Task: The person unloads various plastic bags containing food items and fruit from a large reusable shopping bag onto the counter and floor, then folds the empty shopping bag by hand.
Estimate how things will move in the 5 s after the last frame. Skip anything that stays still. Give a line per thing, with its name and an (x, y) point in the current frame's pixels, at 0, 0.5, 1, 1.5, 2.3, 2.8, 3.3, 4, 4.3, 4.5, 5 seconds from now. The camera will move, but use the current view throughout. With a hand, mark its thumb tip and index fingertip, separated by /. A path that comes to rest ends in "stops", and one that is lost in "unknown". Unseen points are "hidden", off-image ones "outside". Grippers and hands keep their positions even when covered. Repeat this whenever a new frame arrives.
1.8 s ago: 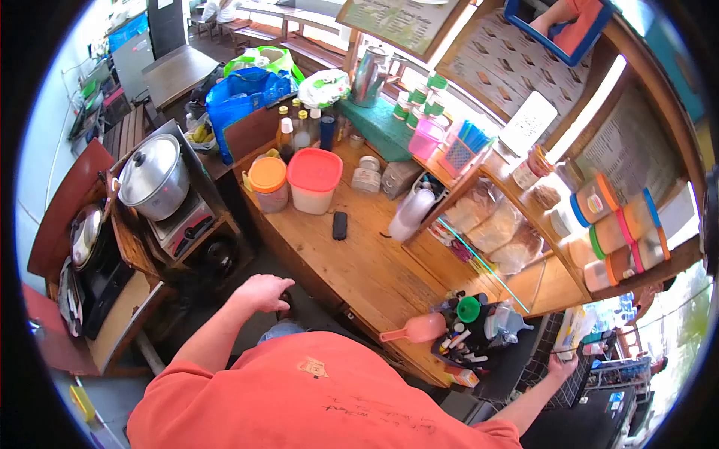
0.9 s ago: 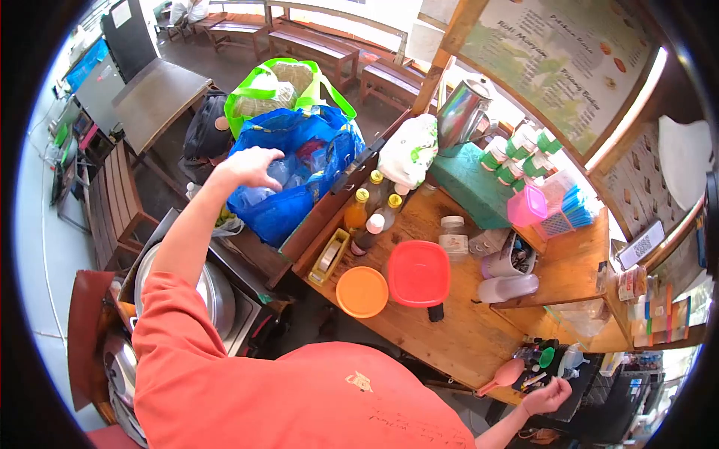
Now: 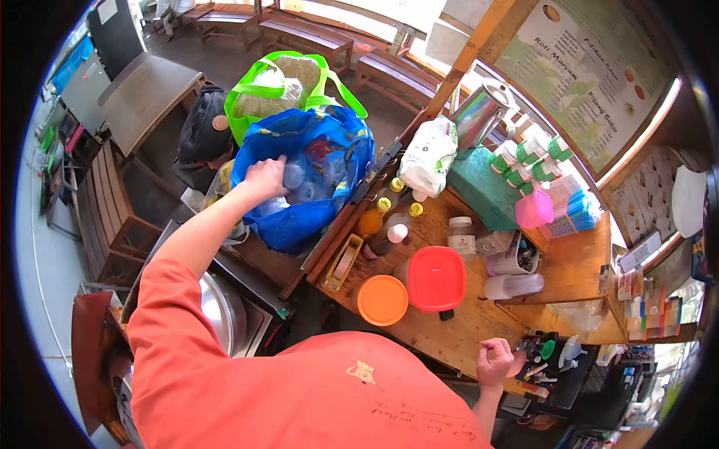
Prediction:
wrapped stack of clear plastic cups: (291, 177) (308, 25) hidden hidden hidden hidden hidden hidden hidden hidden hidden
left hand: (282, 186)/(282, 157) (248, 50)/(236, 17) unknown
right hand: (486, 347)/(486, 345) (477, 352)/(478, 348) (498, 401)/(498, 395) (508, 438)/(509, 436) (485, 440)/(486, 437) (483, 440)/(484, 438) (502, 427)/(500, 423) (436, 383)/(439, 375) (428, 373)/(433, 367) (425, 374)/(433, 369) (418, 375)/(426, 368)

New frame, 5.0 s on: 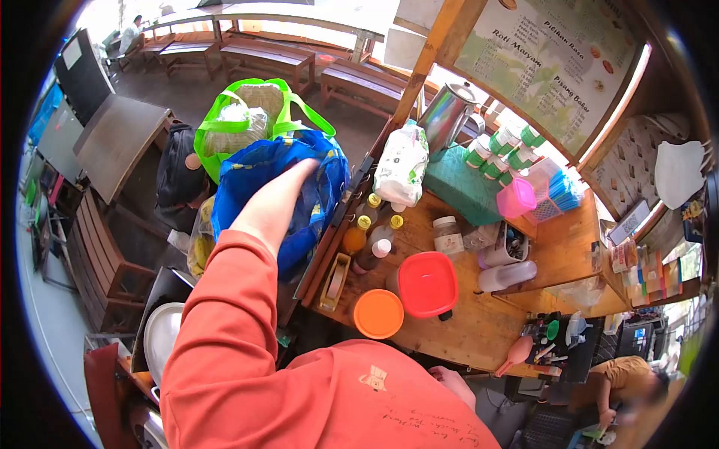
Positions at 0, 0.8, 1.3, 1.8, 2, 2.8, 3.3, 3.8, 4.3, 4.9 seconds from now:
clear plastic bag of packaged food: hidden (278, 179) (565, 326) (567, 379) (574, 387) (563, 390) (508, 394) (523, 404) (545, 389) (564, 395)
left hand: (322, 184)/(318, 183) (259, 154)/(256, 144) (505, 287)/(518, 275) (532, 367)/(544, 368) (545, 351)/(568, 342) (573, 395)/(588, 377) (488, 418)/(495, 419) (476, 426)/(487, 424) (553, 356)/(562, 348) (583, 358)/(589, 354)
right hand: (426, 379)/(433, 370) (428, 350)/(432, 336) (507, 305)/(470, 313) (536, 379)/(524, 358) (537, 388)/(534, 362) (545, 378)/(544, 355) (496, 366)/(488, 347) (500, 361)/(483, 345) (508, 353)/(492, 332) (549, 356)/(558, 344)

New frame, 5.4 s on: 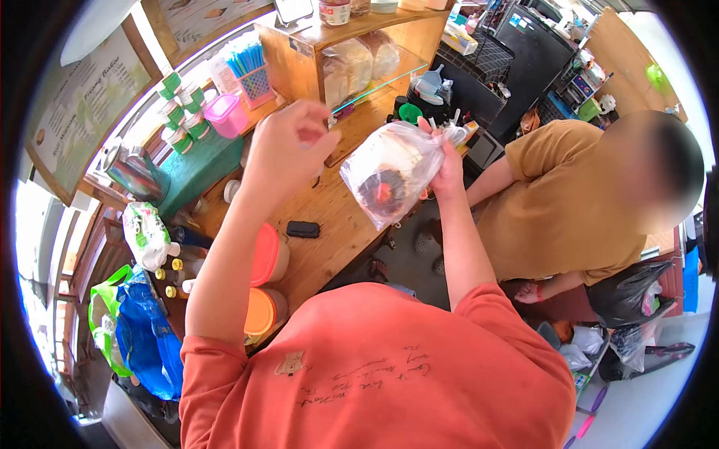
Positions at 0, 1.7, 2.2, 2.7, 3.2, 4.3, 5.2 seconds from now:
clear plastic bag of packaged food: (391, 173) (388, 97) (392, 93) stops
small clear bag of yellow food: hidden hidden hidden hidden (160, 342) (165, 341) (96, 339)
left hand: (333, 137)/(326, 118) (327, 318)/(318, 315) (335, 321)/(327, 320) (198, 333)/(195, 328) (174, 354)/(167, 351) (157, 345)/(158, 339) (62, 350)/(60, 330)
right hand: (440, 132)/(434, 134) (402, 79)/(396, 77) (390, 88)/(397, 87) (410, 78)/(418, 75) (163, 299)/(148, 305) (164, 318)/(159, 322) (135, 347)/(122, 315)

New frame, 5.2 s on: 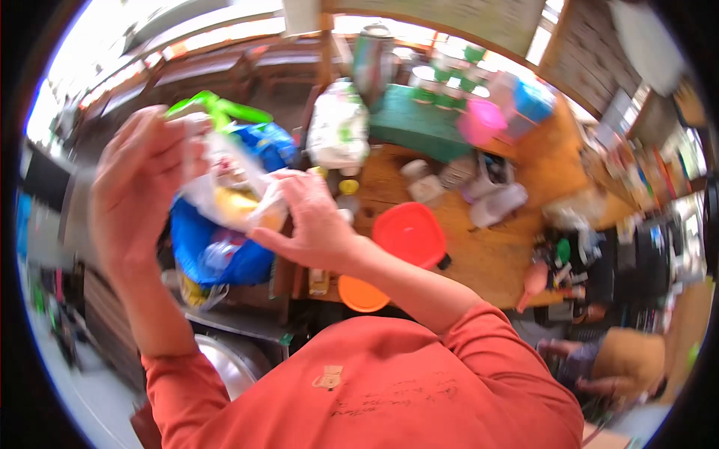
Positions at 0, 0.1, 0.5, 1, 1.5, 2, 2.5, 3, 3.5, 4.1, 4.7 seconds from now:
small clear bag of yellow food: (233, 191) (268, 187) (551, 304) (522, 269) (496, 258) (479, 271) (476, 270) (477, 269) stops
white plastic bag with red contents: (221, 253) (221, 253) (221, 253) (221, 253) (221, 253) (221, 253) (227, 248) (213, 243) (195, 240) (222, 228) (213, 248)
left hand: (138, 134)/(169, 106) (113, 131)/(161, 76) (576, 269)/(574, 236) (524, 244)/(520, 245) (379, 218)/(381, 215) (225, 270)/(212, 240) (235, 262)/(227, 257) (199, 216)/(201, 223) (168, 209)/(172, 221) (232, 244)/(212, 234) (213, 227)/(212, 239)
right hand: (259, 236)/(274, 185) (290, 225)/(305, 187) (540, 273)/(536, 280) (544, 257)/(534, 264) (513, 247)/(514, 252) (486, 283)/(491, 278) (485, 286)/(490, 282) (486, 286)/(491, 283) (489, 273)/(493, 271) (477, 276)/(483, 275) (491, 274)/(492, 274)

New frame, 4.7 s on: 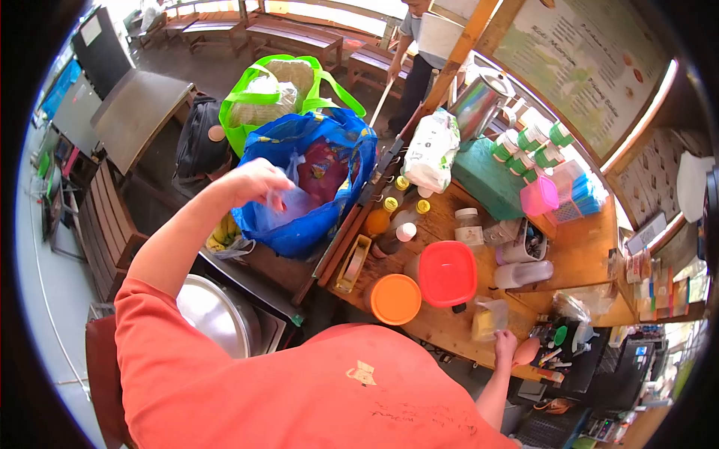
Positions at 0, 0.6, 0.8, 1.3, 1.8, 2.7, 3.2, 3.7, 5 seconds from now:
small clear bag of yellow food: (489, 320) (505, 304) (507, 293) (503, 287) stops
white plastic bag with red contents: (283, 204) (324, 141) (429, 192) (592, 404) (539, 386) (521, 360) (514, 354) (512, 352) (509, 348)
left hand: (291, 185)/(283, 196) outside unknown
right hand: (497, 331)/(497, 332) (535, 300)/(531, 298) (520, 293)/(518, 290) (519, 346)/(519, 338) (530, 373)/(535, 366) (523, 378)/(540, 367) (507, 366)/(527, 352) (508, 350)/(526, 336) (511, 340)/(518, 330)

